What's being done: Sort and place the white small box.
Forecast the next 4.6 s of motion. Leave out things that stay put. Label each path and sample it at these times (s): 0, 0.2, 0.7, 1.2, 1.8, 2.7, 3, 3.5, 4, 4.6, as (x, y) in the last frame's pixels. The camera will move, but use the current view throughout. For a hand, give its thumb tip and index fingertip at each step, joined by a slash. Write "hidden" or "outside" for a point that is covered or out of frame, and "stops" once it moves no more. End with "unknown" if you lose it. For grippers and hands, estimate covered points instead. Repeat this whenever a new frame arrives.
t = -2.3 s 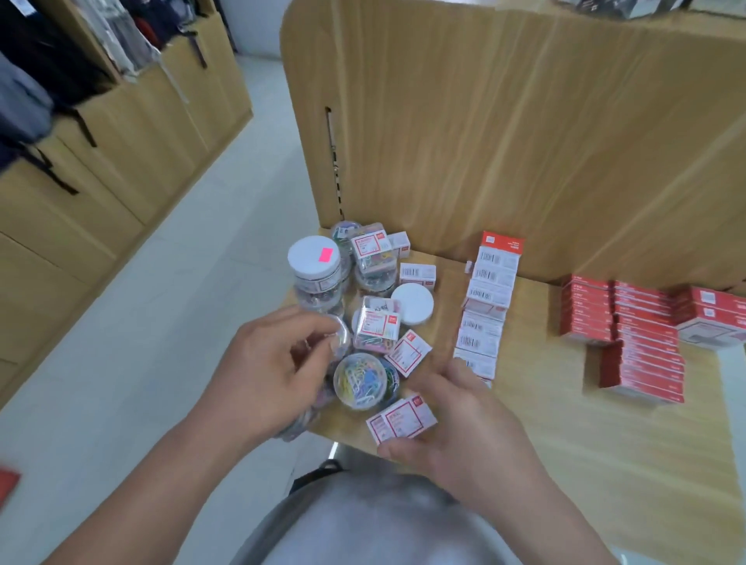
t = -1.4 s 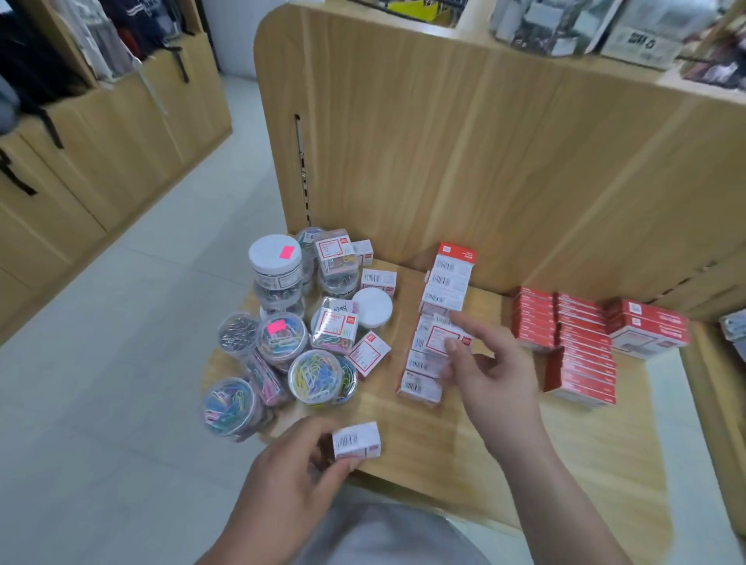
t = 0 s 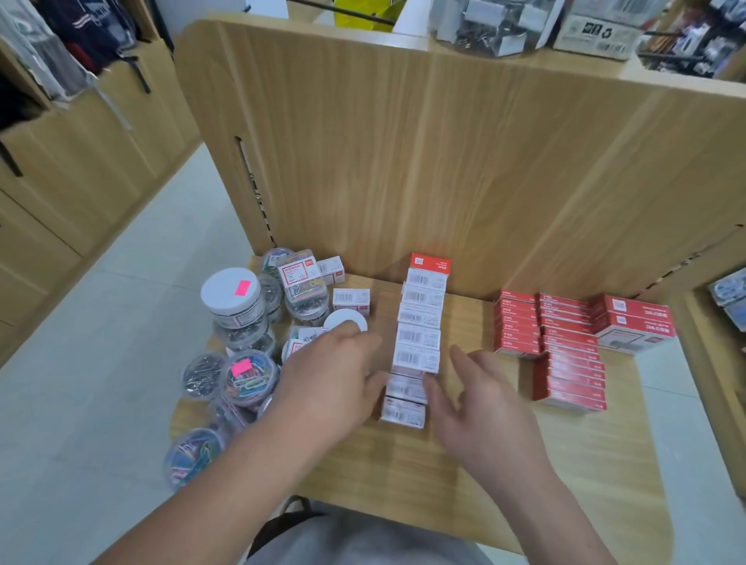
small white and red box: (343, 381) (343, 381) (344, 379) (352, 363) (400, 363) (417, 384) (411, 379) stops
small white and red box: (351, 299) (351, 299) (351, 299) (351, 299) (351, 299) (351, 299) (351, 299) (351, 299) (351, 299) (379, 295)
clear square box of coloured clips: (301, 341) (301, 341) (300, 355) (321, 343) (346, 322) stops
left hand: (389, 365)/(369, 359) (298, 368)/(297, 351) (266, 363)/(273, 356) (325, 350)/(300, 332) (390, 371)/(393, 355) (399, 396)/(377, 395) (393, 385)/(395, 387) (349, 358)/(345, 350) (232, 266)/(230, 260) (262, 261)/(263, 254)
right hand: (425, 379)/(434, 356) (402, 389)/(404, 368) (347, 386)/(348, 382) (342, 384)/(349, 357) (379, 408)/(404, 346) (422, 404)/(422, 375) (418, 401)/(414, 374) (420, 370)/(432, 350) (342, 260)/(350, 269) (323, 294)/(336, 293)

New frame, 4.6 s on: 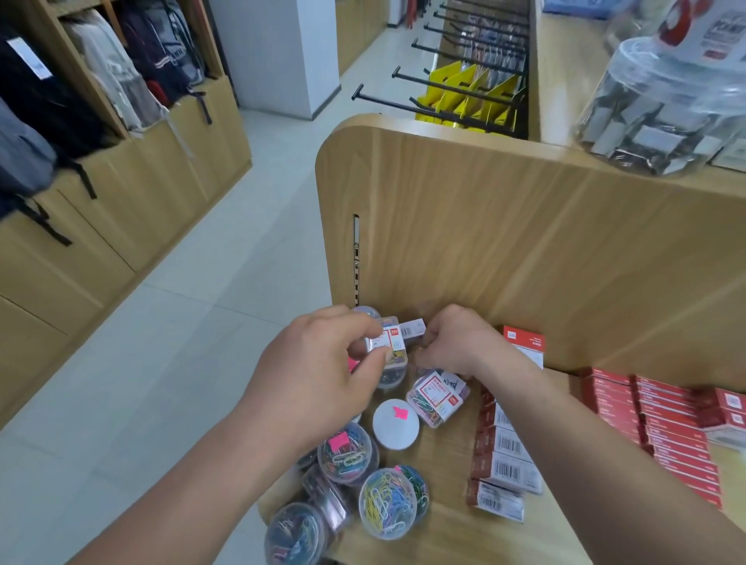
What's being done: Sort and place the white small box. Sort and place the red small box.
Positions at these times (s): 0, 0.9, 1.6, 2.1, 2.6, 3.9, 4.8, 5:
small white and red box: (477, 371) (563, 382) (550, 470) (538, 534) (572, 554) (500, 539) (501, 528) (500, 528)
small white and red box: (411, 330) (451, 332) (500, 460) (501, 491) (494, 505) (512, 505) stops
left hand: (385, 347)/(385, 339) (444, 331)/(443, 329) (527, 508)/(491, 460) (506, 523)/(521, 497) (485, 527)/(489, 473) (476, 562)/(511, 539) (486, 542)/(496, 531) (484, 540)/(495, 519)
right hand: (417, 365)/(428, 363) (567, 388)/(574, 372) (534, 499)/(556, 454) (532, 563)/(542, 507) outside/(591, 533) outside/(505, 552) (516, 560)/(517, 553) (516, 560)/(519, 560)

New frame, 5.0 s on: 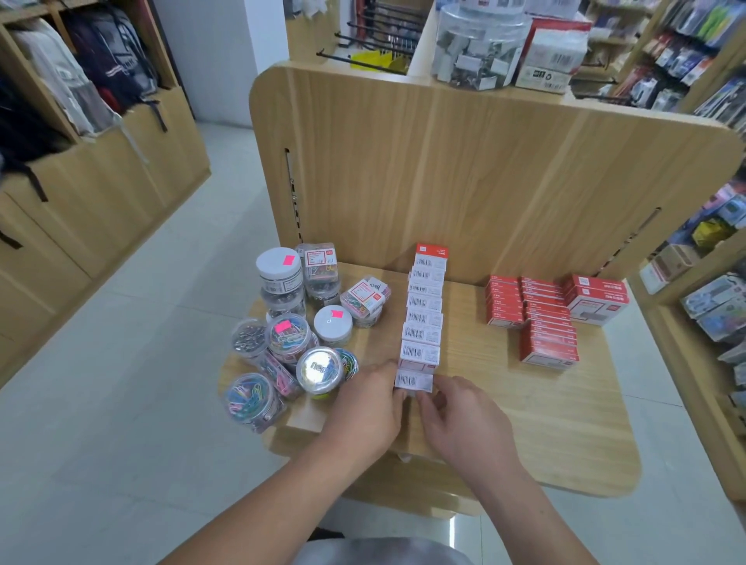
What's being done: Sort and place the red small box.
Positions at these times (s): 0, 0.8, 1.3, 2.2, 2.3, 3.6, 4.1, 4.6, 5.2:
clear square box of coloured clips: (365, 298) (365, 298) (360, 292) (397, 221) (418, 225) (449, 403) stops
round jar with plain white lid: hidden hidden hidden (367, 279) (367, 279) (367, 279) (382, 269) hidden hidden
white-lidded jar with pink sticker: (279, 267) (279, 267) (279, 267) (279, 267) (279, 267) (279, 267) (279, 267) (279, 263) (382, 256)
left hand: (400, 387)/(409, 373) (297, 282)/(298, 278) (289, 286)/(277, 268) (336, 211)/(338, 217) (324, 218)/(315, 218) (350, 291)/(363, 279) (243, 272)/(244, 265) (286, 277)/(264, 250) (354, 271)/(352, 248)
right hand: (421, 391)/(426, 396) (374, 285)/(377, 279) (344, 300)/(371, 287) (381, 235)/(408, 194) (401, 237)/(429, 199) (437, 351)/(444, 337) (351, 294)/(381, 291) (331, 251)/(327, 244) (363, 257)/(384, 239)

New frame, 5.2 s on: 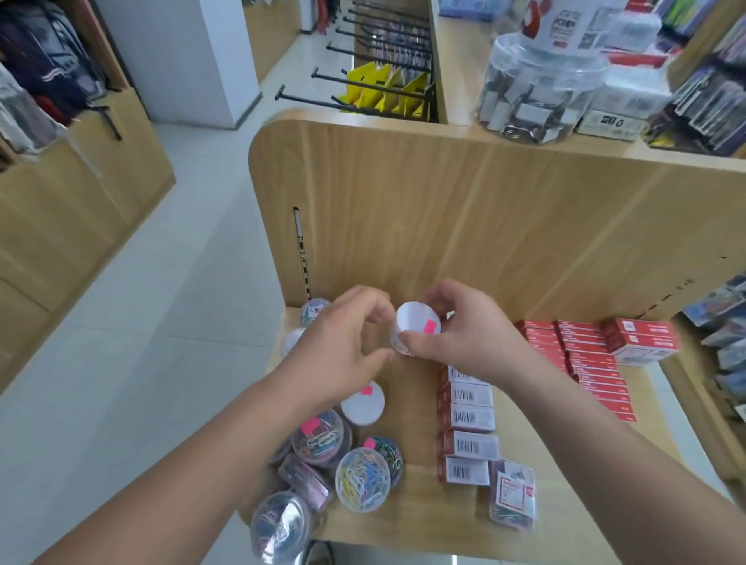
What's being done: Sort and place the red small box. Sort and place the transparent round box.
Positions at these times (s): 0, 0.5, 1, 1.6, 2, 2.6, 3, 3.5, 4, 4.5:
white-lidded jar with pink sticker: (364, 403) (376, 401) (421, 360) stops
clear round tub of yellow and blue clips: (362, 479) (362, 479) (362, 479) (362, 479) (361, 479) (368, 469) (375, 426) (358, 384) stops
left hand: (393, 355)/(391, 331) (380, 397)/(364, 380) (429, 369)/(409, 360) (261, 369)/(267, 357) outside/(277, 500) (304, 559)/(275, 471) outside/(270, 481) (299, 562)/(279, 476) (347, 483)/(343, 440) (253, 400)/(253, 373)
right hand: (402, 339)/(422, 311) (422, 323)/(437, 307) (441, 331)/(442, 331) (388, 351)/(395, 336) (333, 530)/(345, 453) (337, 507)/(364, 425) (362, 456)/(383, 383) (354, 417)/(361, 347) (379, 444)/(386, 418) (317, 320)/(346, 313)

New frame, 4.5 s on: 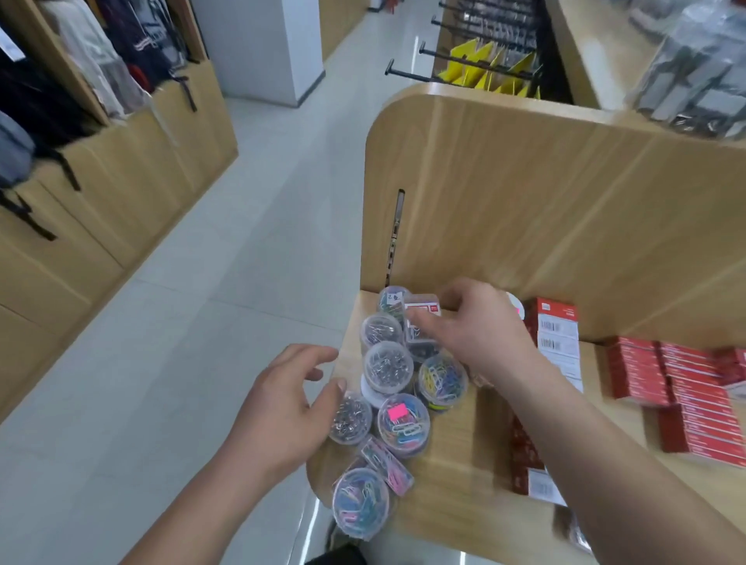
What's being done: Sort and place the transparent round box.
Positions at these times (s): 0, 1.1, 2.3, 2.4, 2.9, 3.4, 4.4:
clear square box with red label: (421, 312) (402, 291) hidden hidden (443, 318) stops
white-lidded jar with pink sticker: (373, 391) (373, 391) (382, 381) (384, 382) (388, 371) (504, 338) (502, 356)
clear round tub of metal pins: (388, 366) (367, 307) (407, 296) (407, 288) stops
left hand: (340, 380)/(340, 354) (386, 326)/(368, 293) (380, 390)/(392, 363) (381, 388)/(395, 361) (382, 388)/(390, 363) (505, 366)/(497, 343) (362, 412)/(363, 390)
right hand: (410, 310)/(436, 305) (399, 297)/(404, 296) (393, 313)/(400, 275) (403, 307)/(406, 275) (445, 326)/(445, 318) (548, 361)/(542, 342) (482, 375)/(495, 330)

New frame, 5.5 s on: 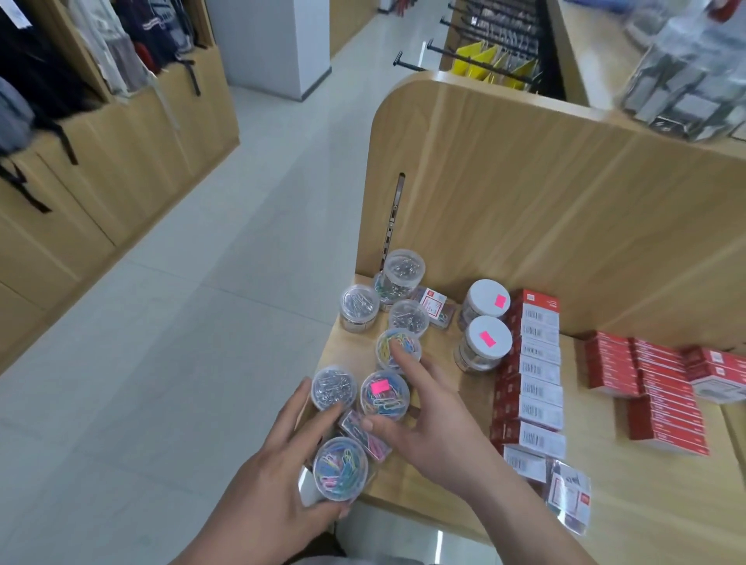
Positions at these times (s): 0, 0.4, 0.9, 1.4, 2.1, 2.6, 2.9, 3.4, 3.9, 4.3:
clear round tub of yellow and blue clips: (397, 350) (380, 340) (378, 340) (378, 340) (378, 340) hidden hidden hidden hidden hidden
clear round tub of pastel clips: (340, 468) (343, 464) (343, 461) (311, 429) (328, 367) hidden hidden hidden hidden hidden
clear flat box of pink clips: (366, 436) (366, 436) (366, 436) (366, 436) (412, 439) (464, 317) (460, 313) (488, 313) (529, 305) (542, 307)
left hand: (354, 513)/(344, 400) (360, 513)/(348, 400) (348, 510)/(323, 376) (325, 471)/(312, 411) (329, 449)/(306, 421) (422, 324)/(430, 277) (430, 328)/(451, 295) (471, 336)/(479, 288) (467, 316)/(455, 316) (494, 319)/(465, 309)
right hand: (361, 420)/(391, 338) (357, 415)/(377, 340) (380, 390)/(383, 352) (397, 403)/(407, 378) (409, 476)/(429, 457) (477, 337)/(483, 320) (478, 330)/(492, 298) (496, 340)/(512, 291) (533, 325)/(550, 296) (553, 328)/(562, 301)

